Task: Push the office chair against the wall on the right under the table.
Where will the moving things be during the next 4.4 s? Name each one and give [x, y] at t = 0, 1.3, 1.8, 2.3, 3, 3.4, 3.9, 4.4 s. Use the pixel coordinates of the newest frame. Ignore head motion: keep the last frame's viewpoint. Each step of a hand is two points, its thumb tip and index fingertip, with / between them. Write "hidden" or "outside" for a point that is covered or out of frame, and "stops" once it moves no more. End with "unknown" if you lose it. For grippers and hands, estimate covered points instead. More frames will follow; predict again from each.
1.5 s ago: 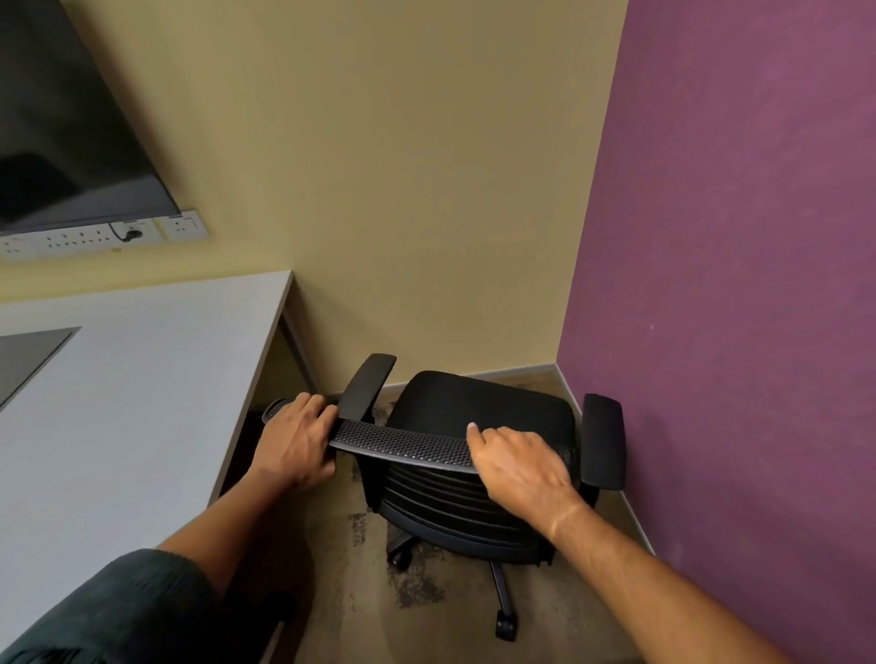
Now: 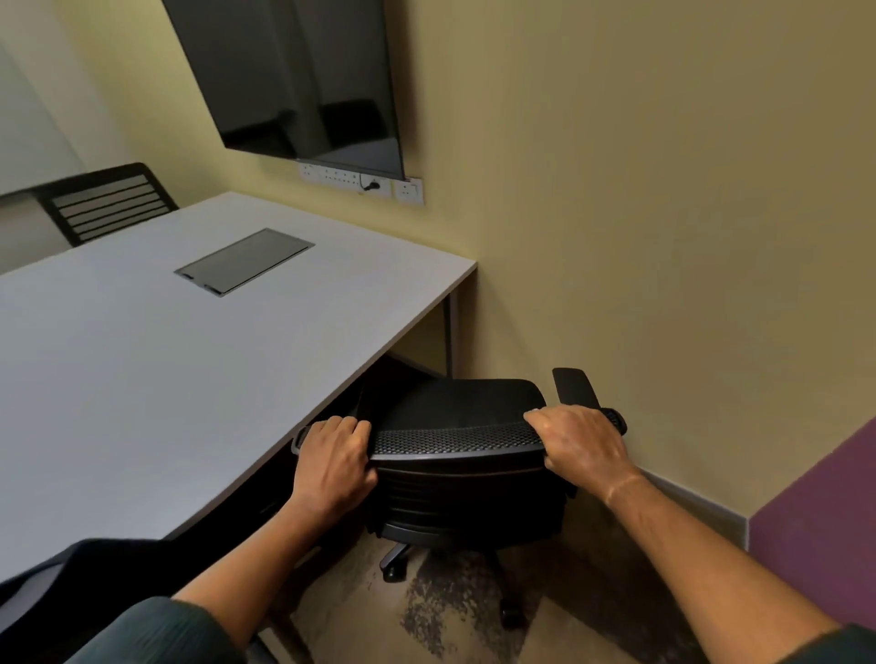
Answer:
black office chair with slatted back: [463, 472] [453, 373] [452, 348] [453, 334] [443, 319] [433, 314] [430, 316] [437, 309]
left hand: [359, 475]/[357, 459] [407, 412]/[397, 395] [410, 382]/[395, 371] [406, 349]/[388, 348] [399, 334]/[390, 334] [388, 330]/[378, 328] [388, 336]/[379, 332] [405, 316]/[372, 322]
right hand: [546, 441]/[530, 421] [520, 339]/[498, 318] [492, 310]/[474, 294] [486, 297]/[469, 285] [471, 275]/[454, 269] [459, 271]/[444, 265] [459, 276]/[443, 267] [459, 281]/[437, 263]

